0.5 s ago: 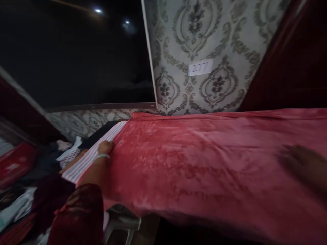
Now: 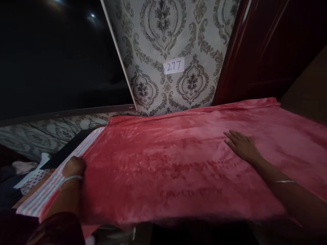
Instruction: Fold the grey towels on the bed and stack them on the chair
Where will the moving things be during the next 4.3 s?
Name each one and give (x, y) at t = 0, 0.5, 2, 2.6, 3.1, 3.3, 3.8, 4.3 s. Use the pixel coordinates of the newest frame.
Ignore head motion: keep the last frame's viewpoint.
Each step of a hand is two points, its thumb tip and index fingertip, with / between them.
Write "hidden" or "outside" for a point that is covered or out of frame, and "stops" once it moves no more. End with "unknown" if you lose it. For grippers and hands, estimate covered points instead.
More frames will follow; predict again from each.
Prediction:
right hand: (227, 140)/(224, 134) (227, 140)/(224, 133) (229, 140)/(226, 135) (174, 148)/(171, 141) (155, 156)/(154, 147) (189, 147)/(189, 139) (265, 144)/(265, 141) (190, 147)/(188, 145)

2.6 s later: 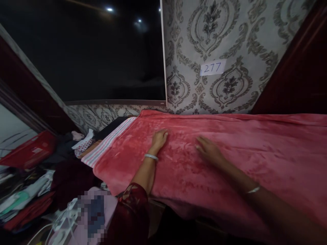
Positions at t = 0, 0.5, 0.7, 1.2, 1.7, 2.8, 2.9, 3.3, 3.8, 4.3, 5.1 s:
pink fleece blanket: (230, 163) (230, 163) (230, 163) (230, 163) (230, 163) (223, 157) (225, 157) (223, 155) (219, 154) (221, 155) (223, 164)
left hand: (166, 134)/(167, 131) (150, 136)/(149, 132) (150, 136)/(148, 132) (151, 135)/(148, 132) (150, 138)/(152, 137) (150, 138)/(153, 139) (150, 137)/(152, 138) (147, 134)/(150, 135) (147, 134)/(151, 137) (146, 134)/(148, 137) (135, 146)/(138, 145)
right hand: (197, 145)/(194, 138) (176, 148)/(176, 140) (213, 148)/(214, 141) (321, 166)/(321, 164) (214, 147)/(211, 147) (215, 147)/(214, 151) (216, 146)/(215, 150) (219, 145)/(217, 149) (215, 148)/(213, 150) (223, 147)/(221, 148) (223, 150)/(221, 152)

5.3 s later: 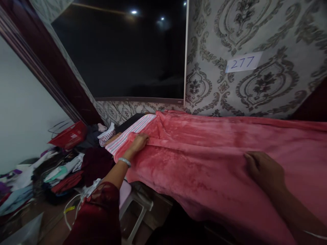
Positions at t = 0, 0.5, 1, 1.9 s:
pink fleece blanket: (243, 170) (256, 176) (252, 175) (257, 180)
left hand: (146, 138)/(149, 140) (144, 123)/(144, 123) (138, 112)/(138, 117) (134, 110)/(133, 111)
right hand: (245, 156)/(242, 157) (241, 155)/(238, 155) (282, 162)/(276, 155) (302, 163)/(289, 161)

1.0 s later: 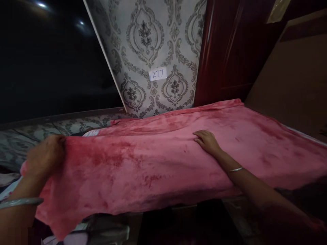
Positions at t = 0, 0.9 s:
left hand: (62, 139)/(66, 145) (52, 139)/(54, 140)
right hand: (195, 138)/(192, 135) (201, 135)/(198, 136)

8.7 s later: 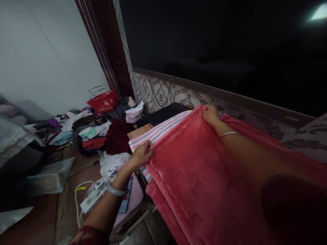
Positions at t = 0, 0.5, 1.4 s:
pink fleece blanket: (245, 191) (218, 171) (280, 217)
left hand: (153, 149)/(149, 149) (148, 137)/(148, 135) (149, 138)/(150, 133)
right hand: (202, 109)/(200, 110) (195, 116)/(195, 115) outside/(227, 230)

